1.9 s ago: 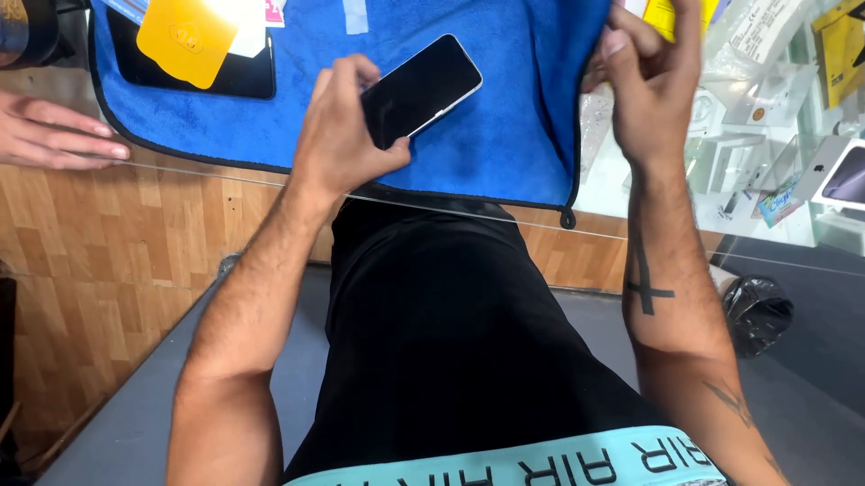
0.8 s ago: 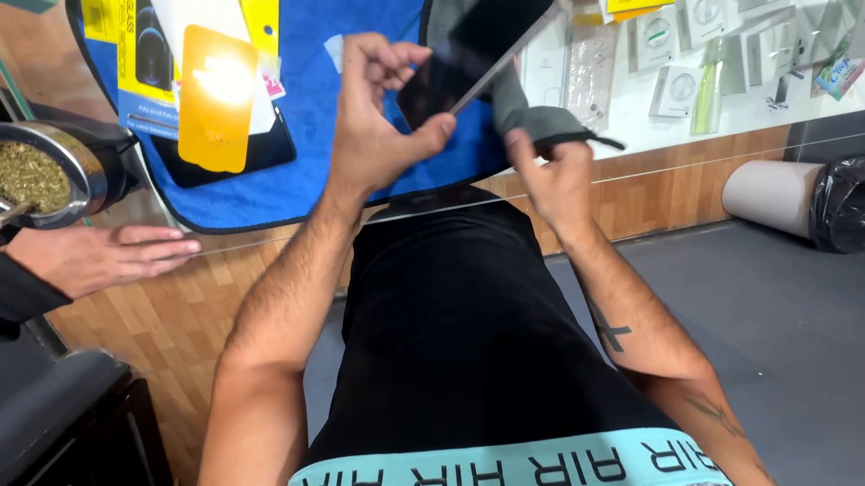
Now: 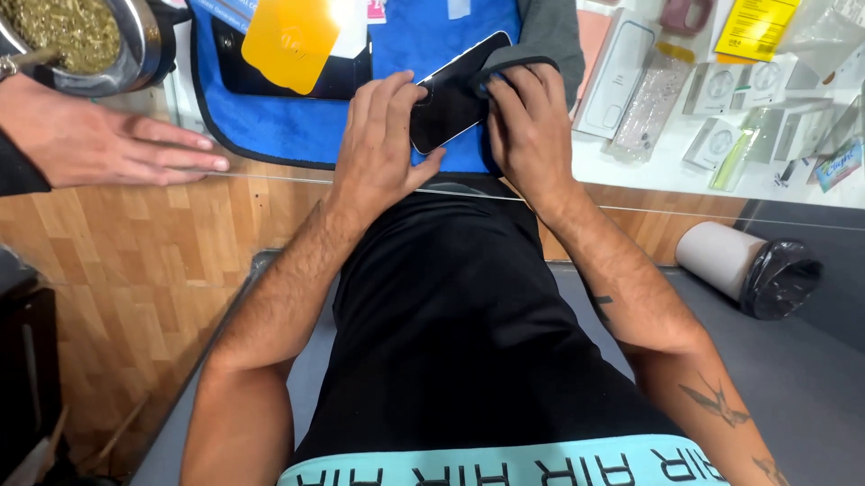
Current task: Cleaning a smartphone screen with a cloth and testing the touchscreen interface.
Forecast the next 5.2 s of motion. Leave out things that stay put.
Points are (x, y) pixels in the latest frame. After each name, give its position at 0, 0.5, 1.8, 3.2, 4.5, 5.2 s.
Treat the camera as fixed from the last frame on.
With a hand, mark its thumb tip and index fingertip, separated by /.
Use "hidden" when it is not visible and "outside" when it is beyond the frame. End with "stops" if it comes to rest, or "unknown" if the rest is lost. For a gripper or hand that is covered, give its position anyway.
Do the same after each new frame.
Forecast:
black smartphone with silver edges: (457, 92) (456, 92) (454, 107) (465, 103) (499, 118) (455, 85)
blue and grey microfiber cloth: (392, 61) (389, 62) (402, 61) (408, 68) (423, 137) (406, 56)
left hand: (439, 146)/(421, 95) (432, 146)/(413, 92) (434, 148)/(419, 93) (435, 151)/(421, 90) (486, 72)/(565, 62) (435, 144)/(402, 64)
right hand: (499, 96)/(493, 81) (495, 92)/(494, 91) (481, 115)/(460, 95) (492, 108)/(476, 83) (655, 125)/(653, 110) (498, 126)/(485, 98)

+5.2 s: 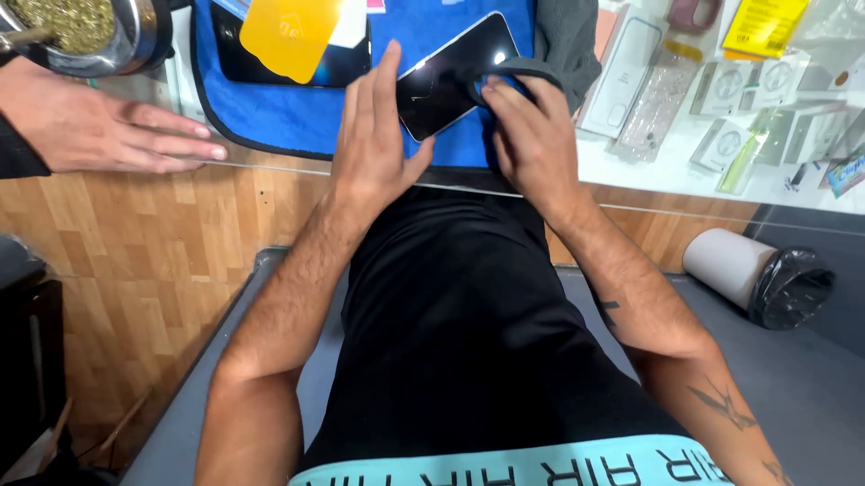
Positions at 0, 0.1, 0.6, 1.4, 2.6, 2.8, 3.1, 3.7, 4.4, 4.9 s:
black smartphone with silver edges: (453, 77) (449, 85) (456, 66) (452, 83) (440, 91) (437, 82) (450, 61) (453, 100) (476, 82) (487, 82)
blue and grey microfiber cloth: (403, 47) (391, 55) (399, 36) (404, 37) (393, 56) (390, 49) (399, 44) (412, 51) (432, 31) (438, 34)
left hand: (433, 138)/(398, 54) (432, 139)/(396, 52) (430, 139)/(398, 45) (432, 142)/(395, 39) (427, 134)/(381, 63) (438, 138)/(381, 65) (441, 155)/(388, 61) (431, 145)/(400, 52) (460, 134)/(460, 46) (466, 126)/(484, 45)
right hand: (496, 119)/(483, 90) (477, 129)/(459, 102) (485, 121)/(467, 94) (491, 62)/(476, 45) (436, 121)/(422, 99) (442, 148)/(423, 140) (423, 153)/(404, 140) (498, 65)/(485, 46) (590, 50)/(591, 39) (582, 53)/(578, 70)

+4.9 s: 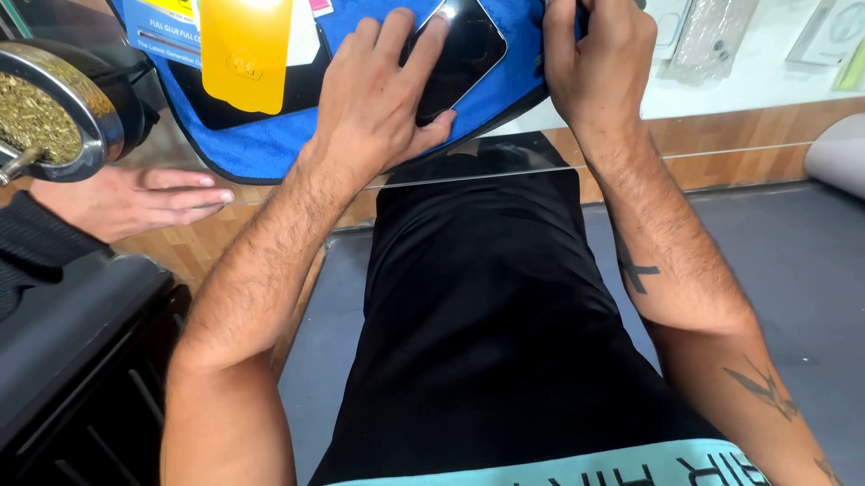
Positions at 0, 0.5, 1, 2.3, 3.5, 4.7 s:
black smartphone with silver edges: (456, 59) (456, 56) (456, 57) (445, 61) (417, 46) (442, 69)
blue and grey microfiber cloth: (385, 20) (394, 1) outside (378, 17) (342, 32) (380, 48)
left hand: (448, 112)/(436, 22) (448, 111)/(437, 13) (448, 108)/(441, 6) (447, 117)/(392, 16) (429, 132)/(354, 34) (418, 120)/(461, 84)
right hand: outside/(568, 12) outside outside outside (434, 92)/(424, 80) (583, 19)/(598, 4)

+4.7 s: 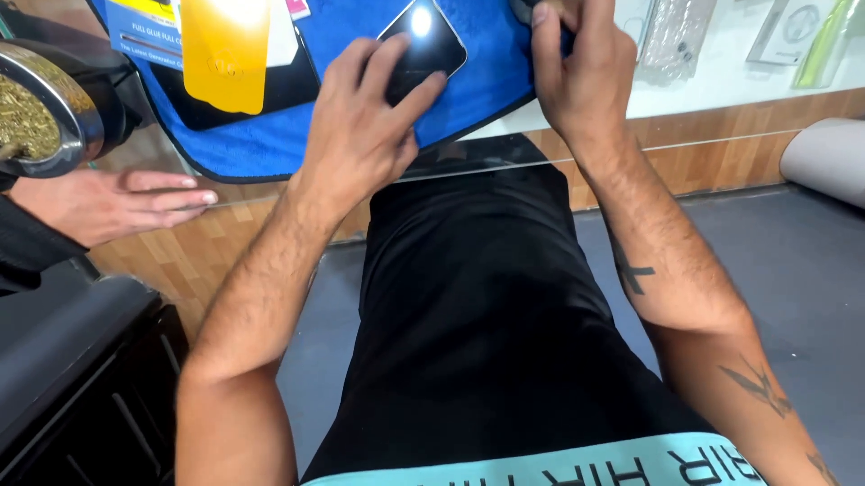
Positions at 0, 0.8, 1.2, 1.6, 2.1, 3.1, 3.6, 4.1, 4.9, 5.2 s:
black smartphone with silver edges: (419, 57) (419, 51) (419, 49) (416, 51) (416, 60) (394, 41) (396, 73) (398, 77) (399, 83) (392, 72)
blue and grey microfiber cloth: (358, 38) (379, 19) (378, 18) (374, 19) (377, 18) (316, 30) (346, 37) (334, 47) (332, 67) (322, 48)
left hand: (397, 109)/(437, 71) (423, 98)/(465, 51) (425, 96)/(468, 49) (427, 94)/(468, 42) (410, 112)/(394, 31) (402, 131)/(331, 21) (405, 132)/(329, 32) (384, 146)/(333, 61) (388, 145)/(335, 73) (387, 147)/(331, 66)
right hand: (552, 7)/outside (557, 13)/(564, 12) (555, 14)/outside (556, 14)/outside (545, 25)/(529, 11) (417, 129)/(393, 111) (467, 26)/(452, 12) (592, 6)/outside (469, 80)/(456, 64) (475, 87)/(460, 75)

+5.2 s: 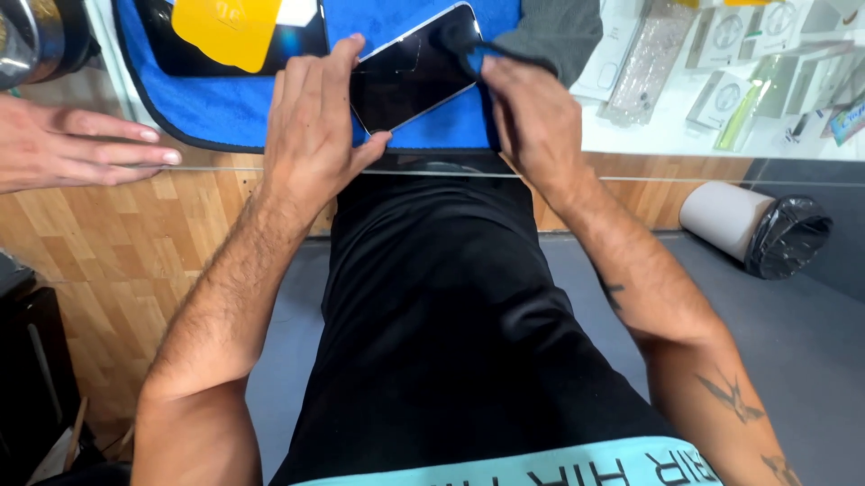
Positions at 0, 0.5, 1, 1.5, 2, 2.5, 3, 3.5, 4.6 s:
blue and grey microfiber cloth: (351, 30) (356, 30) (360, 27) (361, 47) (357, 49) (355, 44) (354, 40) (354, 33) (365, 40)
left hand: (391, 144)/(363, 49) (393, 142)/(370, 47) (387, 147)/(362, 39) (388, 136)/(359, 66) (388, 142)/(360, 69) (389, 142)/(361, 77) (387, 142)/(361, 80) (389, 141)/(354, 44) (389, 145)/(355, 38)
right hand: (494, 101)/(483, 87) (462, 90)/(452, 70) (449, 68)/(433, 37) (579, 83)/(576, 69) (518, 118)/(485, 89) (512, 113)/(483, 78) (512, 110)/(488, 72) (526, 81)/(517, 71) (511, 122)/(501, 111)

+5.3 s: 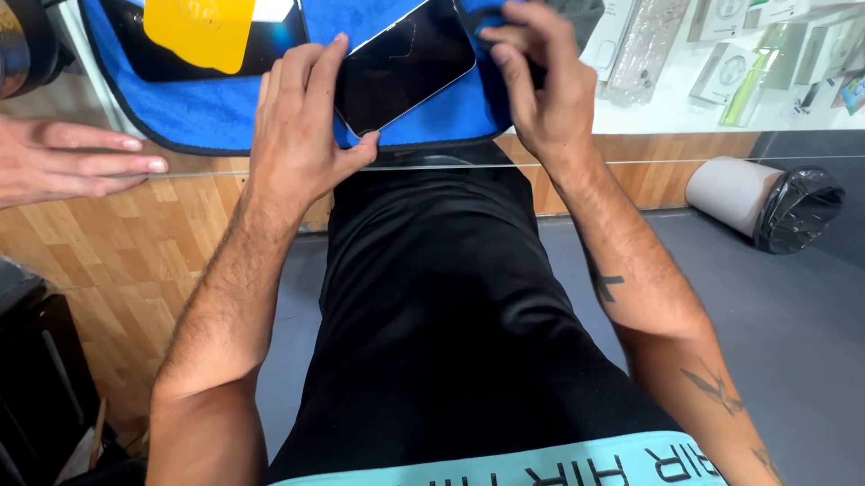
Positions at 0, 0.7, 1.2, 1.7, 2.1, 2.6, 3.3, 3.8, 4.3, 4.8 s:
blue and grey microfiber cloth: (338, 30) (333, 16) (337, 20) (336, 23) (340, 22) (340, 23) (344, 23) (343, 17) (344, 14) (338, 12)
right hand: (497, 54)/(502, 20) (544, 21)/outside (492, 63)/(482, 36) (528, 58)/(514, 31) (517, 74)/(491, 57) (512, 93)/(474, 62) (494, 94)/(471, 48) (504, 83)/(475, 41) (506, 74)/(474, 39) (503, 68)/(466, 36)

